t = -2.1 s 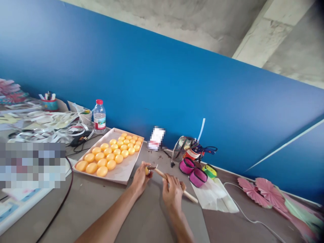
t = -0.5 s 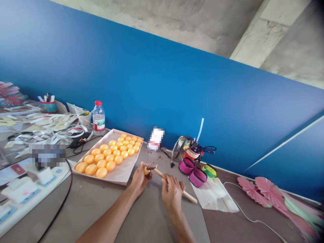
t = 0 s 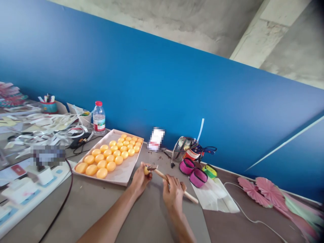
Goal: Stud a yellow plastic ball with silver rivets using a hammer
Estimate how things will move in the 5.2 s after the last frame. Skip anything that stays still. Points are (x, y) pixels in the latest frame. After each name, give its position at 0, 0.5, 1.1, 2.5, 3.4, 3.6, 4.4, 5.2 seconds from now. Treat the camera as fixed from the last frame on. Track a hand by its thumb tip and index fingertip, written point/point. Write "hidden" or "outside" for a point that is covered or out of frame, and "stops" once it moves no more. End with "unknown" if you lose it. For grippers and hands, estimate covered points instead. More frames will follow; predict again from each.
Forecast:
wooden-handled hammer: (171, 181) (173, 180) (170, 181) (178, 183) (177, 186) stops
yellow ball with silver rivets: (147, 170) (149, 172) (147, 171) (146, 170) (149, 168) (152, 167) (152, 166) (164, 177)
left hand: (146, 162)/(150, 166) (146, 162)/(151, 166) (145, 161)/(150, 165) (145, 161)/(147, 165) (147, 164)/(150, 160) (150, 166)/(152, 160) (148, 161)/(154, 166) (159, 172)/(162, 174)

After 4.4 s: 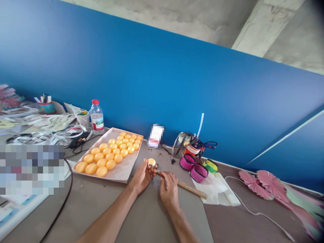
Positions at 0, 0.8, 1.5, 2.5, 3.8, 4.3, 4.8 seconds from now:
yellow ball with silver rivets: (151, 163) (163, 173) (163, 171) (162, 172) (149, 165) stops
left hand: (147, 159)/(153, 163) (158, 169)/(161, 170) (161, 175)/(164, 167) (161, 173)/(164, 169) (146, 159)/(152, 161) (143, 158)/(151, 164) (143, 158)/(151, 166)
right hand: (163, 179)/(159, 173) (161, 178)/(164, 169) (166, 177)/(167, 169) (163, 177)/(164, 169) (169, 178)/(166, 173) stops

